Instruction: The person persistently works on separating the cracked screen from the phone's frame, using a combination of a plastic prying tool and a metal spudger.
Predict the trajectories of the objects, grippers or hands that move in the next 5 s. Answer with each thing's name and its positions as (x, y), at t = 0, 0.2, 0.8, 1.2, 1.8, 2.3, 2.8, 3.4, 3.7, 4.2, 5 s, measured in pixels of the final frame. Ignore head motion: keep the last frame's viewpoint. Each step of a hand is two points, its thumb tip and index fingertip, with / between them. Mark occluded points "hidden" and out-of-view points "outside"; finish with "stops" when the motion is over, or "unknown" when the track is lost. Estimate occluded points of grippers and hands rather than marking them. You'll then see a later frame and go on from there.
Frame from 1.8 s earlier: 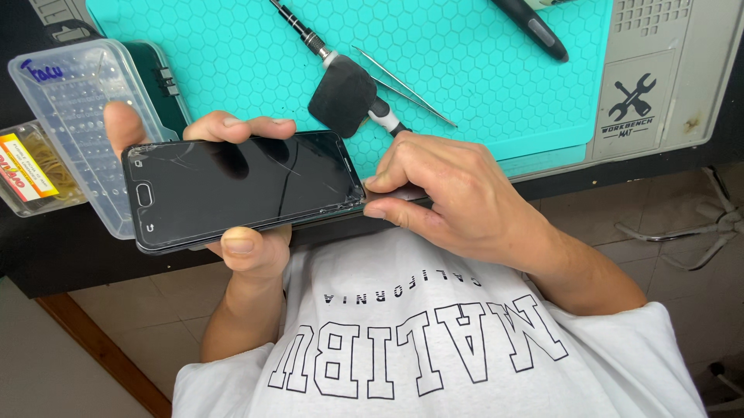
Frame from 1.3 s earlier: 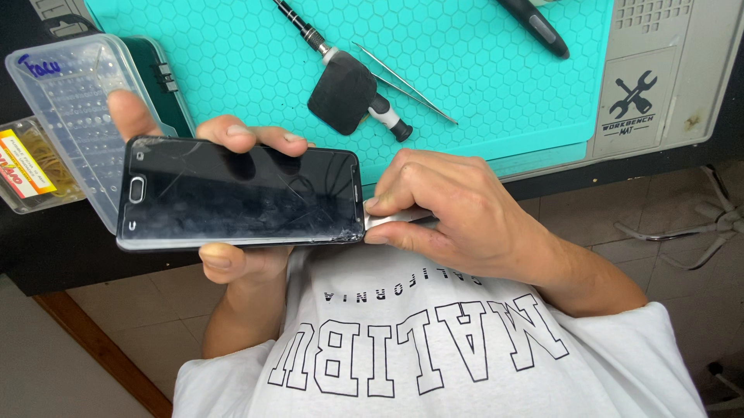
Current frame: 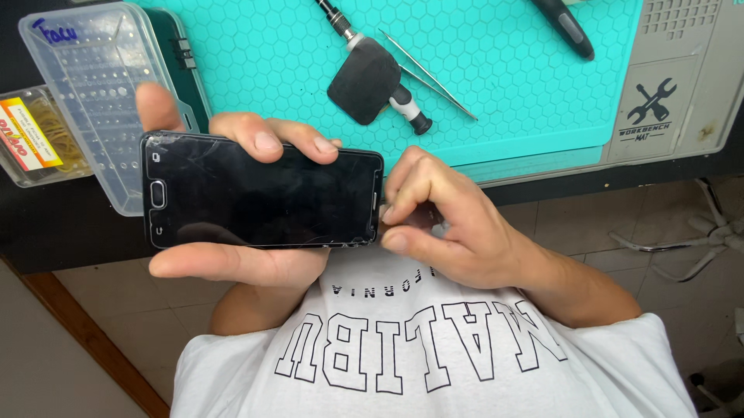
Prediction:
black smartphone with cracked screen: (262, 194) (259, 193) (258, 203) (259, 194) (256, 174) (261, 171) (277, 163) (289, 181) (281, 180) (269, 184) (266, 206)
metal spudger with yellow handle: (407, 221) (407, 224) (383, 240) (384, 238) (385, 205) (387, 206) (400, 210) (395, 251) (399, 246) (399, 236) (403, 247)
left hand: (161, 279)/(151, 107) (155, 265)/(135, 100) (152, 292)/(126, 114) (164, 303)/(143, 105) (165, 247)/(166, 91) (181, 231)/(189, 86) (241, 177)/(242, 85) (230, 193)/(264, 89) (235, 203)/(243, 92) (231, 217)/(218, 100) (243, 249)/(204, 121)
right hand: (388, 242)/(395, 225) (385, 238)/(399, 238) (384, 226)/(395, 241) (388, 221)/(400, 239) (387, 224)/(391, 209) (394, 223)/(399, 209) (405, 230)/(408, 211) (405, 270)/(405, 245) (397, 261)/(405, 242) (395, 253)/(412, 235) (410, 268)/(414, 244)

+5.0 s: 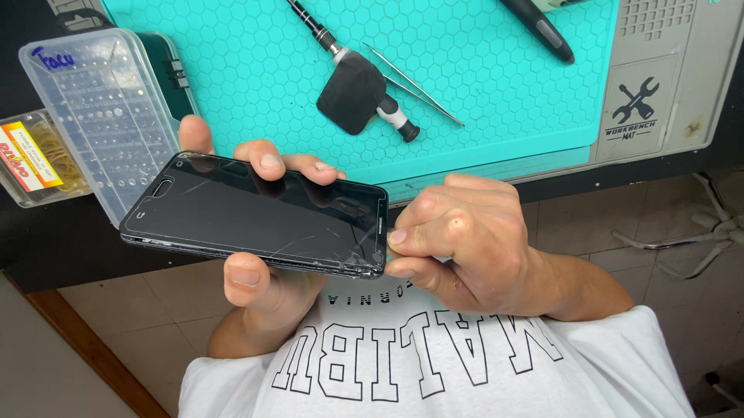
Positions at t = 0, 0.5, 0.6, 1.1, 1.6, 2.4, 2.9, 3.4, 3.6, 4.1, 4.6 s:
black smartphone with cracked screen: (260, 217) (259, 223) (255, 228) (247, 237) (250, 230) (268, 209) (262, 203) (235, 203) (233, 203) (241, 214) (233, 209)
metal spudger with yellow handle: (394, 252) (391, 258) (388, 262) (389, 269) (388, 261) hidden hidden (407, 219) (478, 139) (467, 115) (454, 85)
flat black plastic prying card: (351, 93) (351, 93) (351, 93) (351, 93) (351, 93) (351, 93) (351, 93) (351, 93) (351, 93) (351, 99) (436, 282)
left hand: (238, 259)/(199, 138) (251, 271)/(191, 140) (248, 278)/(181, 147) (254, 300)/(147, 151) (254, 286)/(168, 150) (277, 245)/(195, 133) (265, 234)/(200, 125) (227, 241)/(168, 126) (219, 240)/(169, 118) (199, 244)/(198, 120) (188, 234)/(193, 118)
right hand: (402, 272)/(406, 249) (397, 278)/(400, 251) (395, 280)/(398, 253) (397, 288)/(397, 259) (394, 277)/(400, 251) (404, 244)/(381, 209) (393, 254)/(378, 217) (396, 243)/(409, 208) (451, 160)/(480, 126) (366, 123)/(380, 73) (435, 241)/(407, 234)

